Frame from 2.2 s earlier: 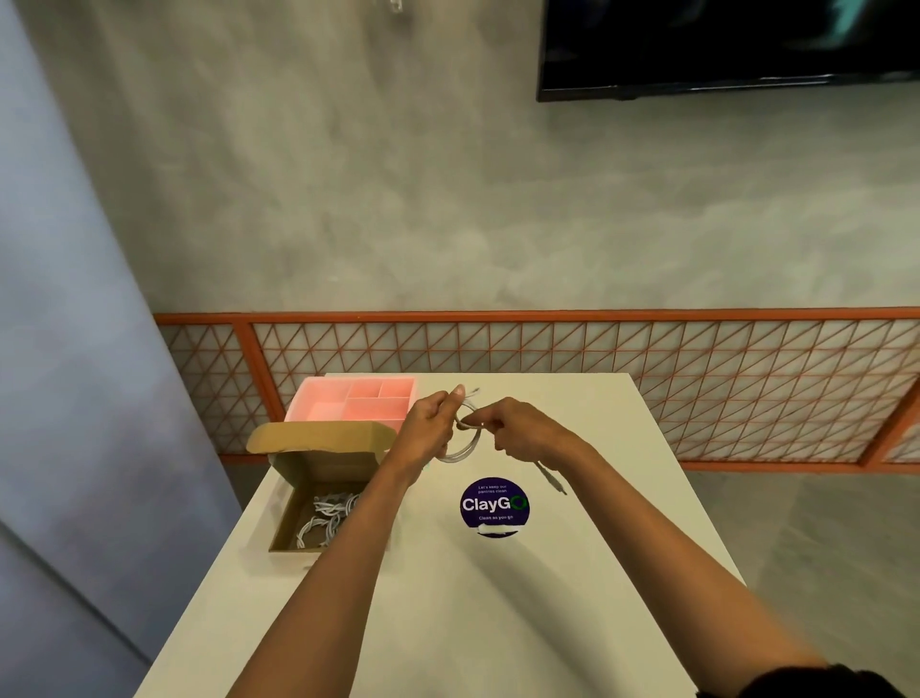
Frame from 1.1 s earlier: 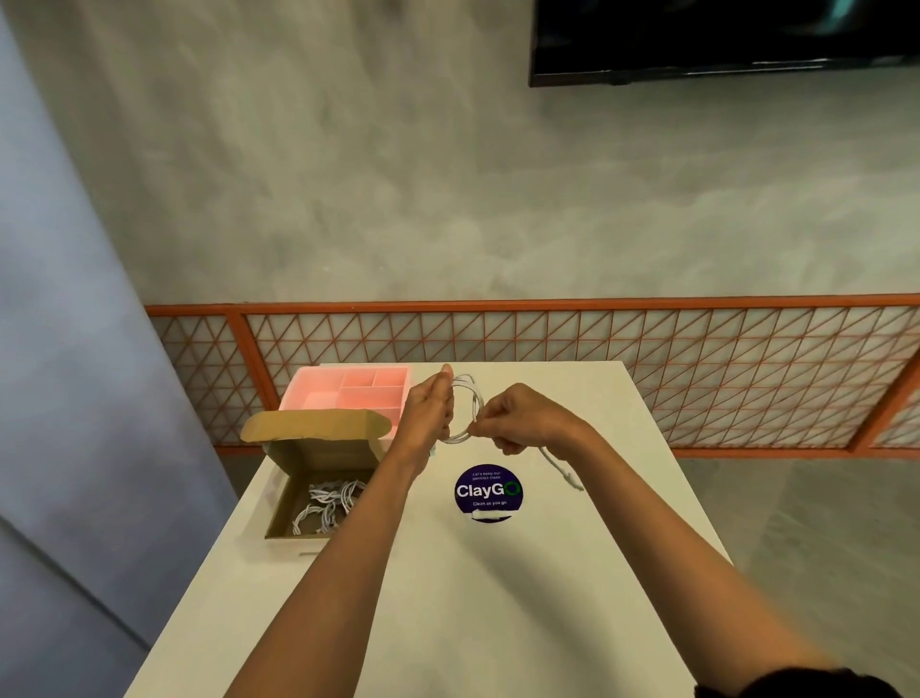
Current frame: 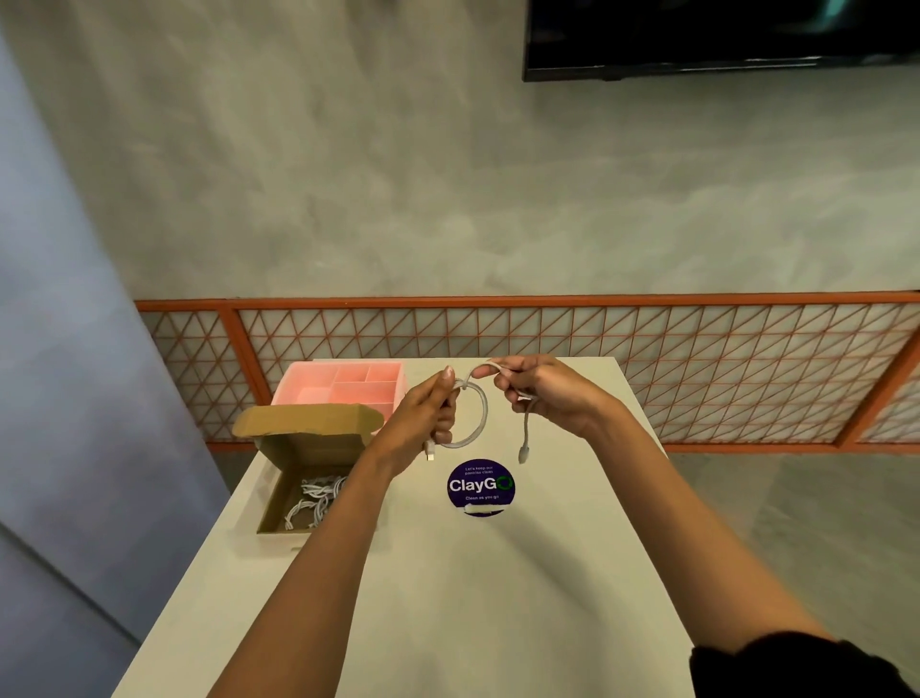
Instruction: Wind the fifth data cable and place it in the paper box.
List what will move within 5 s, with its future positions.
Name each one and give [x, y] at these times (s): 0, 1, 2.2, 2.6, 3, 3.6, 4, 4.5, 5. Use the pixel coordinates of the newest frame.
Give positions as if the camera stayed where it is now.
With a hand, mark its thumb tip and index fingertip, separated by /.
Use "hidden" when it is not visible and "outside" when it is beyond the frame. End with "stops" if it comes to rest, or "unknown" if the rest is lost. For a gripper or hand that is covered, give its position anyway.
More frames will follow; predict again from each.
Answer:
white data cable: [466, 413] [447, 404] [453, 411] [448, 410] [448, 410] [435, 414] [439, 410] [447, 411] [440, 408]
left hand: [453, 370]/[451, 402] [442, 366]/[450, 376] [458, 376]/[460, 382] [450, 377]/[448, 383] [447, 377]/[447, 383] [436, 385]/[433, 392] [418, 376]/[434, 386] [425, 378]/[445, 387] [444, 384]/[449, 370]
right hand: [506, 381]/[473, 378] [520, 388]/[506, 384] [459, 402]/[459, 408] [468, 415]/[466, 411] [459, 400]/[472, 402] [480, 387]/[467, 401] [500, 350]/[492, 374] [510, 341]/[499, 366] [503, 361]/[483, 366]

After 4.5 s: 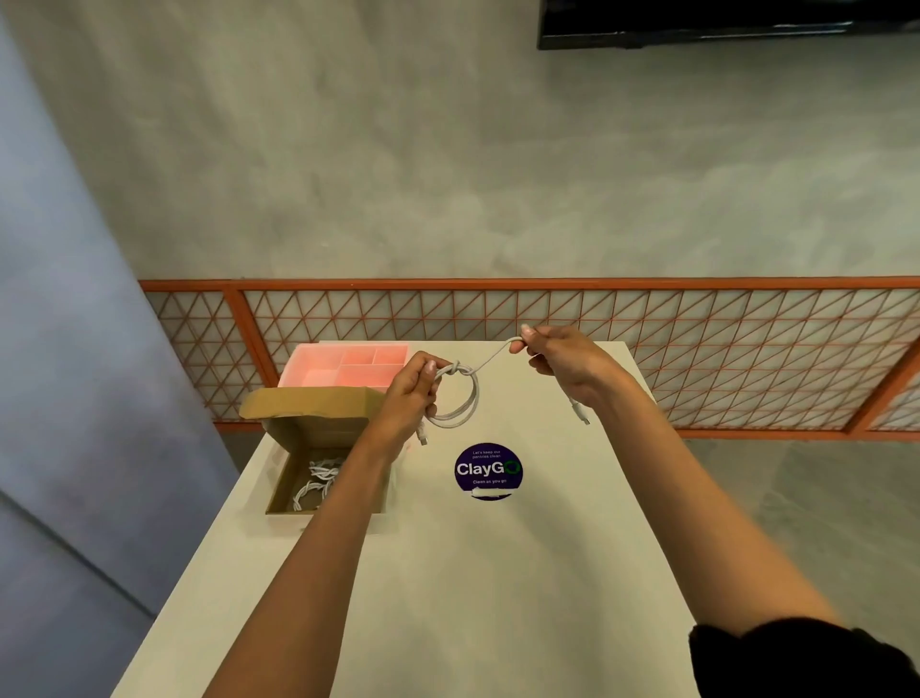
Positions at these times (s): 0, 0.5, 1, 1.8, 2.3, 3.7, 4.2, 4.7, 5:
white data cable: [456, 396] [449, 393] [456, 392] [453, 383] [442, 379] [450, 388] [452, 394] [458, 389] [459, 389]
left hand: [434, 362]/[453, 371] [453, 368]/[458, 354] [461, 363]/[464, 358] [458, 356]/[456, 350] [439, 350]/[433, 348] [435, 369]/[438, 372] [472, 384]/[464, 365] [476, 370]/[468, 359] [475, 368]/[467, 359]
right hand: [521, 325]/[510, 350] [514, 345]/[494, 350] [519, 338]/[510, 331] [470, 362]/[454, 377] [463, 371]/[458, 379] [514, 350]/[498, 359] [514, 345]/[501, 350] [519, 345]/[502, 343] [505, 354]/[491, 356]

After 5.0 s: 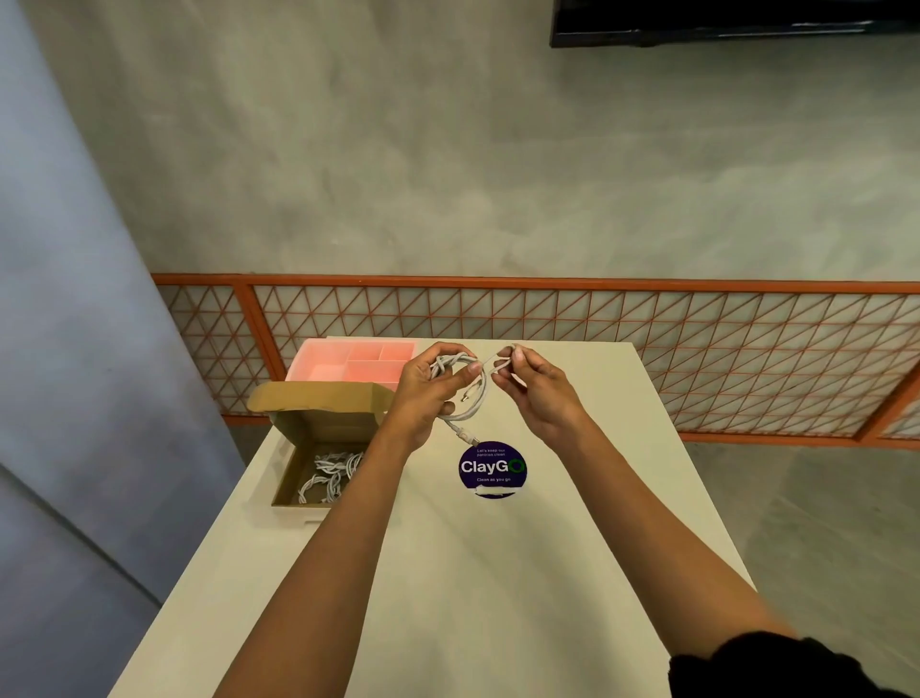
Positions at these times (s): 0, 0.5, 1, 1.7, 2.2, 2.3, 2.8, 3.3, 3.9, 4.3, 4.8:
white data cable: [464, 387] [458, 393] [452, 387] [444, 390] [461, 400] [462, 402] [465, 401] [467, 401] [463, 394] [456, 405] [457, 390]
left hand: [481, 366]/[473, 357] [476, 368]/[466, 362] [462, 360]/[450, 353] [447, 358]/[432, 358] [471, 377]/[471, 351] [473, 378]/[480, 364] [483, 380]/[481, 369] [482, 378]/[475, 371] [476, 365]/[460, 360] [466, 379]/[453, 374] [479, 383]/[466, 359]
right hand: [512, 353]/[497, 354] [482, 378]/[458, 385] [471, 383]/[475, 387] [492, 368]/[479, 374] [517, 360]/[505, 366] [517, 361]/[503, 367] [515, 365]/[502, 363] [488, 387]/[486, 386] [462, 396]/[484, 384] [486, 396]/[483, 397] [503, 379]/[496, 373]

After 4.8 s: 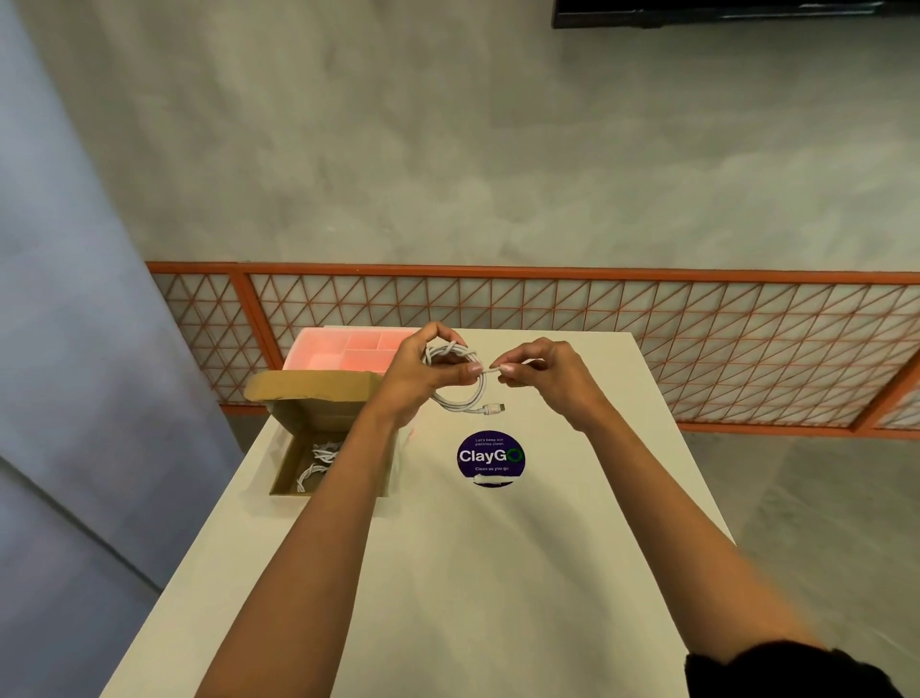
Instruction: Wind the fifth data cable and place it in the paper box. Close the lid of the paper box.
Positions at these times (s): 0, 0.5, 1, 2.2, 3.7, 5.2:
white data cable: [456, 379] [456, 381] [469, 367] [466, 364] [448, 427] [308, 455]
brown cardboard box with hinged lid: [323, 433] [323, 433] [323, 433] [323, 433] [323, 433] [291, 424]
left hand: [478, 372]/[465, 347] [479, 369]/[463, 352] [475, 370]/[472, 363] [451, 370]/[463, 367] [435, 425]/[428, 419] [276, 408]/[233, 387]
right hand: [502, 367]/[494, 362] [476, 392]/[470, 387] [487, 376]/[492, 370] [477, 382]/[481, 362] [467, 417]/[475, 419] [362, 410]/[416, 374]

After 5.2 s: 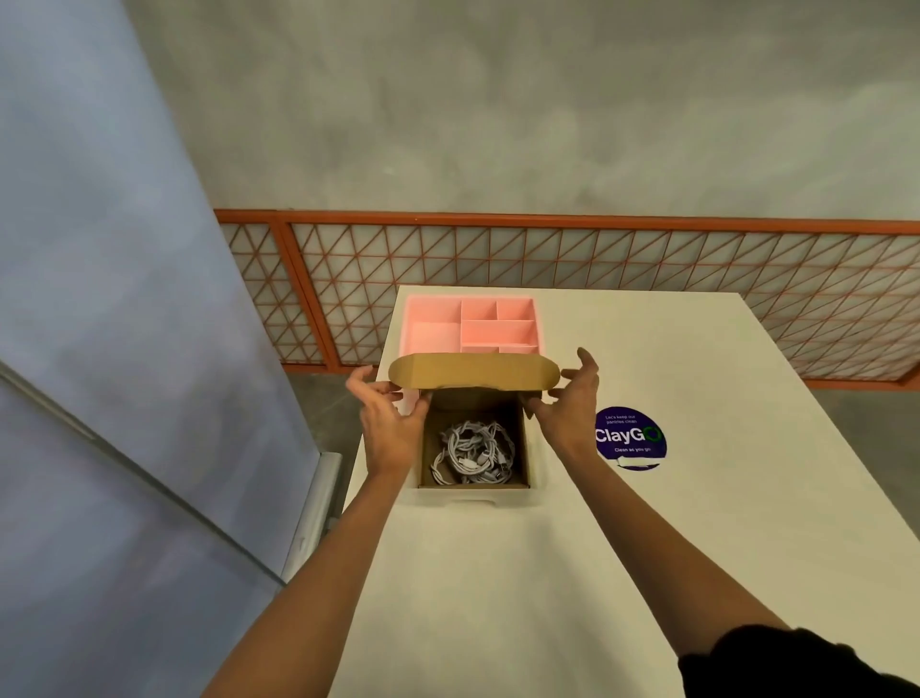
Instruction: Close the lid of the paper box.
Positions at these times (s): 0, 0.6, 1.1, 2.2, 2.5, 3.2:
brown cardboard box with hinged lid: [474, 420] [476, 423] [472, 440] stops
left hand: [429, 396]/[377, 372] [417, 402]/[410, 377] [426, 460]/[422, 450] [434, 466]/[423, 472] [429, 477]/[415, 486] [439, 468]/[419, 461]
right hand: [522, 396]/[578, 353] [536, 405]/[532, 364] [526, 475]/[515, 420] [511, 473]/[513, 451] [510, 479]/[512, 452] [527, 460]/[529, 453]

